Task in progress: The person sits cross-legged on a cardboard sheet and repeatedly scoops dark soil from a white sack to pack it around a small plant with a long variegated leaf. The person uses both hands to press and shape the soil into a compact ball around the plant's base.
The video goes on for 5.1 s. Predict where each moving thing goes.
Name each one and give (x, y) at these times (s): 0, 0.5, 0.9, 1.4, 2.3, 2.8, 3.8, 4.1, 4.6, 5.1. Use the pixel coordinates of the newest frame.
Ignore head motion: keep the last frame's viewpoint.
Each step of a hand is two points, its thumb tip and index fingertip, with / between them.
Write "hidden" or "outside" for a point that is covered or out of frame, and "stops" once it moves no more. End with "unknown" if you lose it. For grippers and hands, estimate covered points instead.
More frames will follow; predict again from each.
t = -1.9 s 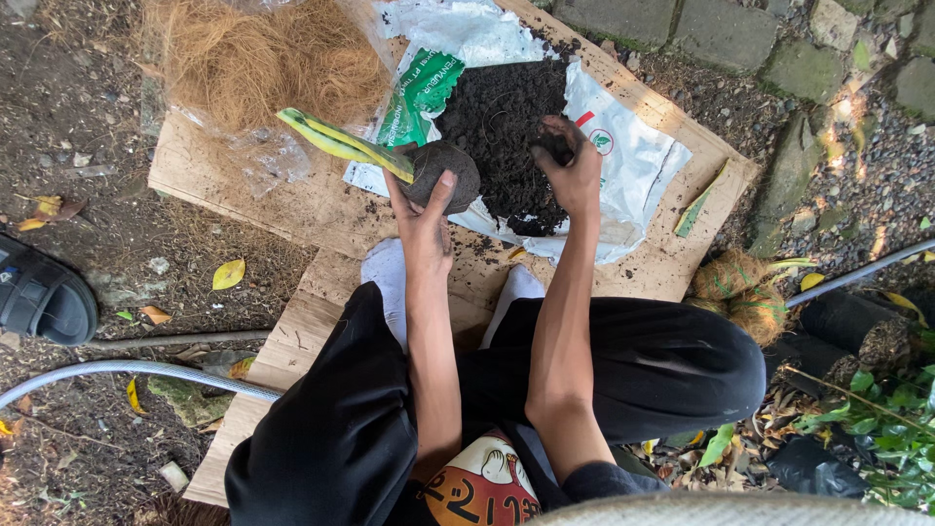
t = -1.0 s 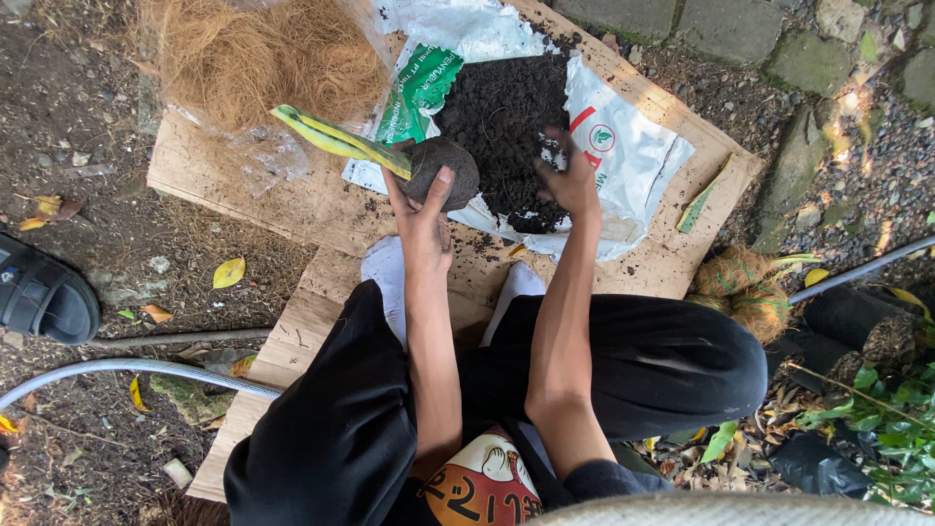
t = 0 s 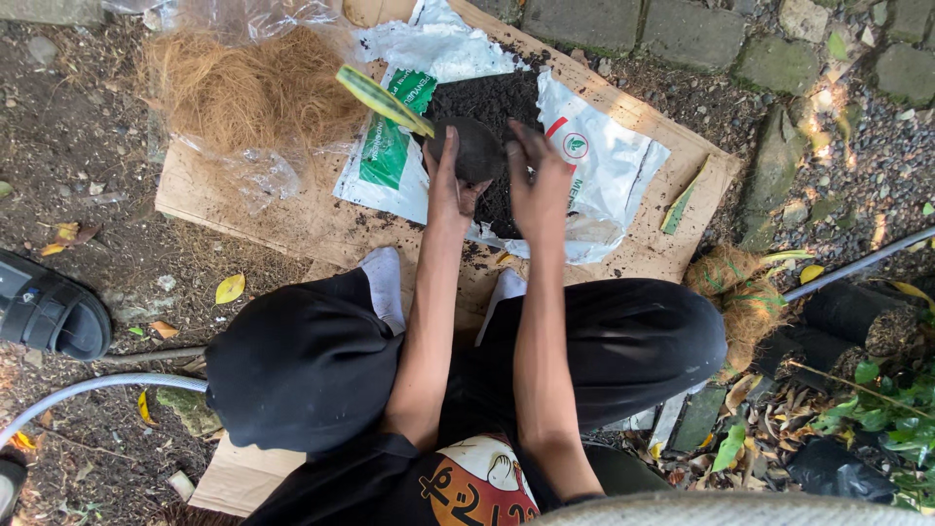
soil ball with variegated leaf plant: (463, 149) (476, 141) (480, 139) (482, 142) (474, 151) (474, 146) (514, 165) (433, 154) (405, 163) (393, 169)
left hand: (450, 134)/(437, 127) (468, 134)/(441, 123) (503, 142)/(457, 118) (496, 147)/(442, 118) (489, 154)/(430, 134) (505, 163)/(445, 123) (546, 180)/(505, 129) (464, 155)/(418, 128) (421, 155)/(383, 139) (412, 164)/(368, 150)
right hand: (514, 149)/(512, 126) (524, 143)/(525, 112) (522, 144)/(512, 120) (524, 147)/(508, 120) (529, 144)/(498, 131) (522, 141)/(506, 122) (558, 154)/(515, 132) (500, 150)/(482, 140) (441, 195)/(500, 144) (433, 149)/(473, 109)

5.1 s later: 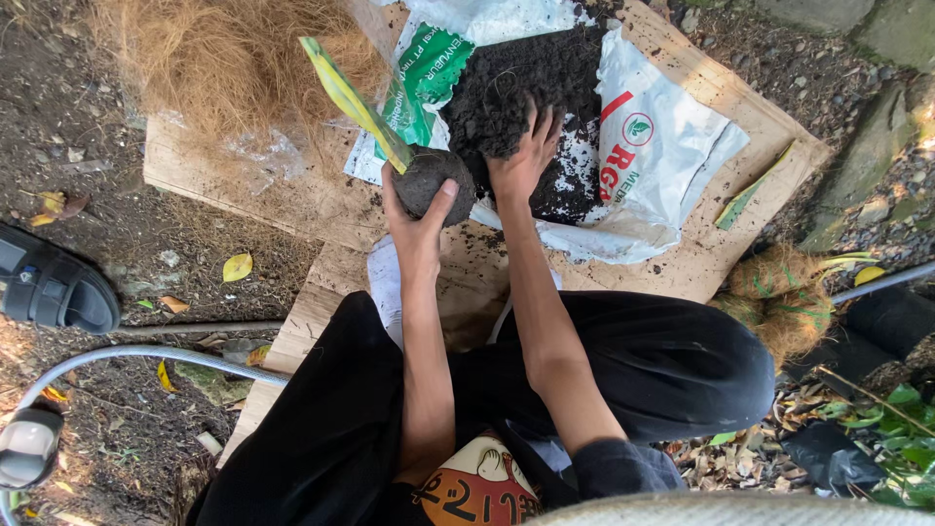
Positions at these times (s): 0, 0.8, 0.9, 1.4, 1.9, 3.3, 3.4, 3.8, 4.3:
soil ball with variegated leaf plant: (430, 183) (442, 193) (446, 195) (445, 198) (447, 198) (496, 186) (497, 180) (531, 211) (553, 212)
left hand: (452, 184)/(402, 152) (458, 196)/(411, 159) (464, 198)/(417, 159) (464, 201)/(416, 164) (465, 201)/(417, 165) (490, 173)/(472, 143) (491, 180)/(474, 146) (550, 218)/(532, 173) (587, 234)/(558, 192)
right hand: (478, 137)/(532, 96) (564, 123)/(573, 128) (566, 126)/(577, 125) (552, 142)/(580, 128) (560, 156)/(562, 125) (536, 216)/(544, 183) (568, 214)/(588, 166) (610, 172)/(550, 154) (617, 184)/(550, 152)

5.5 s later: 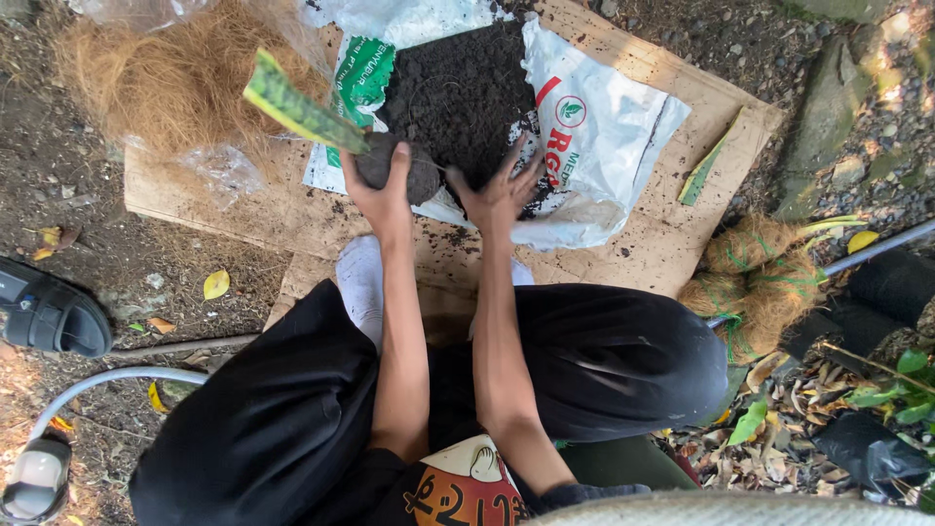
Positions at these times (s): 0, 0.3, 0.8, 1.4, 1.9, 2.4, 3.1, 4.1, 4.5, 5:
soil ball with variegated leaf plant: (392, 165) (393, 178) (384, 182) (387, 183) (397, 187) (417, 182) (452, 168) (473, 190) (465, 192) (485, 185)
left hand: (403, 146)/(362, 126) (398, 164)/(361, 145) (394, 170)/(356, 148) (394, 168)/(357, 145) (398, 171)/(362, 146) (396, 168)/(380, 149) (433, 164)/(418, 150) (500, 193)/(468, 158) (480, 180)/(470, 167) (505, 193)/(463, 154)
right hand: (448, 175)/(527, 138) (431, 182)/(509, 128) (454, 147)/(487, 102) (496, 115)/(516, 93) (472, 202)/(482, 147) (488, 162)/(505, 161) (505, 149)/(498, 127) (556, 131)/(479, 131) (544, 144)/(483, 137) (552, 155)/(506, 135)

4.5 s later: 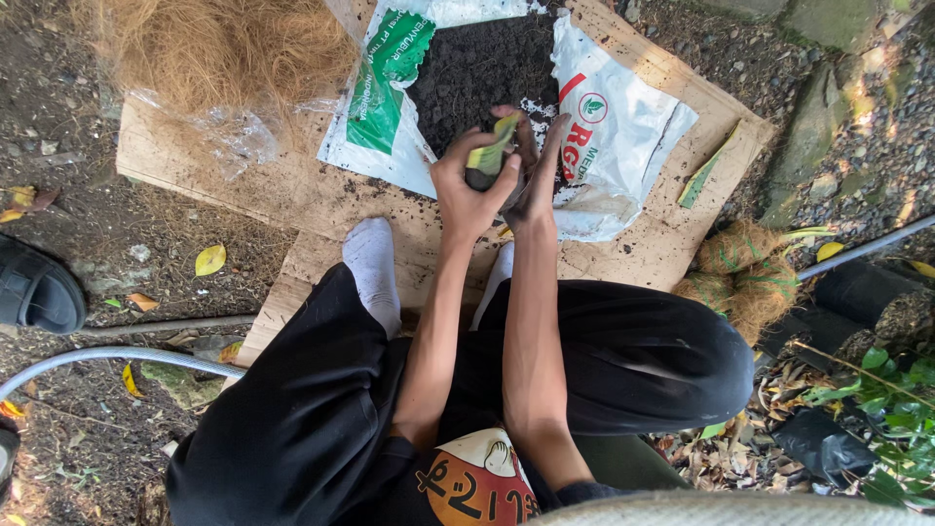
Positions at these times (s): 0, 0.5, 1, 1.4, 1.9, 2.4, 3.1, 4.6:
soil ball with variegated leaf plant: (491, 168) (508, 164) (432, 161) (415, 163) (406, 163) (405, 166) (407, 165) (384, 157)
left hand: (514, 155)/(504, 141) (539, 168)/(502, 126) (453, 151)/(402, 128) (420, 150)/(375, 137) (408, 152)/(358, 148) (404, 152)/(361, 149) (408, 150)/(364, 143) (382, 142)/(334, 144)
right hand: (570, 127)/(508, 117) (568, 143)/(523, 120) (486, 164)/(555, 143) (468, 194)/(510, 135) (454, 201)/(493, 143) (494, 175)/(503, 158) (502, 223)/(546, 169) (444, 144)/(506, 108)

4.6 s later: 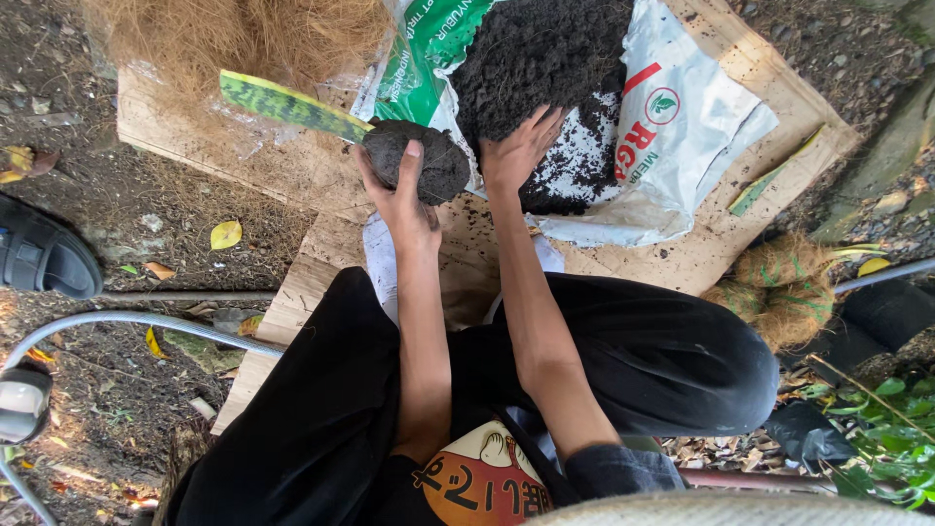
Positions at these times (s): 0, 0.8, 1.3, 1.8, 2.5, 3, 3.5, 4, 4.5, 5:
soil ball with variegated leaf plant: (413, 159) (422, 167) (420, 171) (421, 170) (454, 162) (499, 126) (567, 160) (581, 168) (501, 154) (454, 164)
left hand: (413, 147)/(360, 139) (420, 158)/(370, 142) (418, 164)/(367, 147) (423, 162)/(368, 144) (441, 148)/(411, 130) (516, 116)/(474, 82) (603, 179)/(586, 119) (627, 188)/(611, 140) (513, 119)/(501, 97) (426, 121)/(429, 109)
right hand: (478, 135)/(551, 101) (551, 125)/(560, 131) (558, 118)/(572, 118) (541, 131)/(549, 113) (528, 156)/(542, 147) (536, 162)/(547, 127) (616, 135)/(565, 111) (633, 152)/(596, 121) (575, 147)/(571, 121) (438, 152)/(527, 127)

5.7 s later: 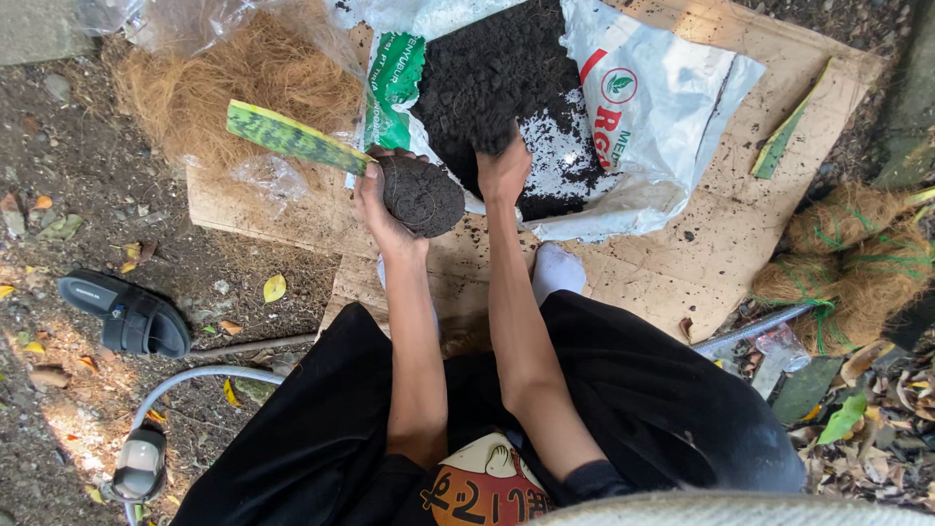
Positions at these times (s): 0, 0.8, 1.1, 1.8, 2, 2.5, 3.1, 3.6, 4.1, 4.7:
soil ball with variegated leaf plant: (418, 194) (430, 193) (435, 194) (454, 192) (469, 188) (484, 177) (499, 163) (479, 176) (416, 162) (411, 191)
left hand: (374, 166)/(383, 151) (386, 162)/(398, 152) (391, 162)/(405, 153) (412, 155)/(444, 142) (437, 146)/(461, 138) (455, 134)/(473, 129) (530, 150)/(514, 128) (507, 150)/(493, 144) (428, 144)/(376, 120) (412, 178)/(374, 152)
right hand: (483, 147)/(508, 122) (550, 143)/(536, 131) (542, 144)/(539, 128) (553, 143)/(552, 116) (549, 141)/(543, 104) (596, 152)/(550, 83) (560, 145)/(496, 133) (527, 141)/(474, 143) (479, 146)/(533, 114) (457, 151)/(517, 107)

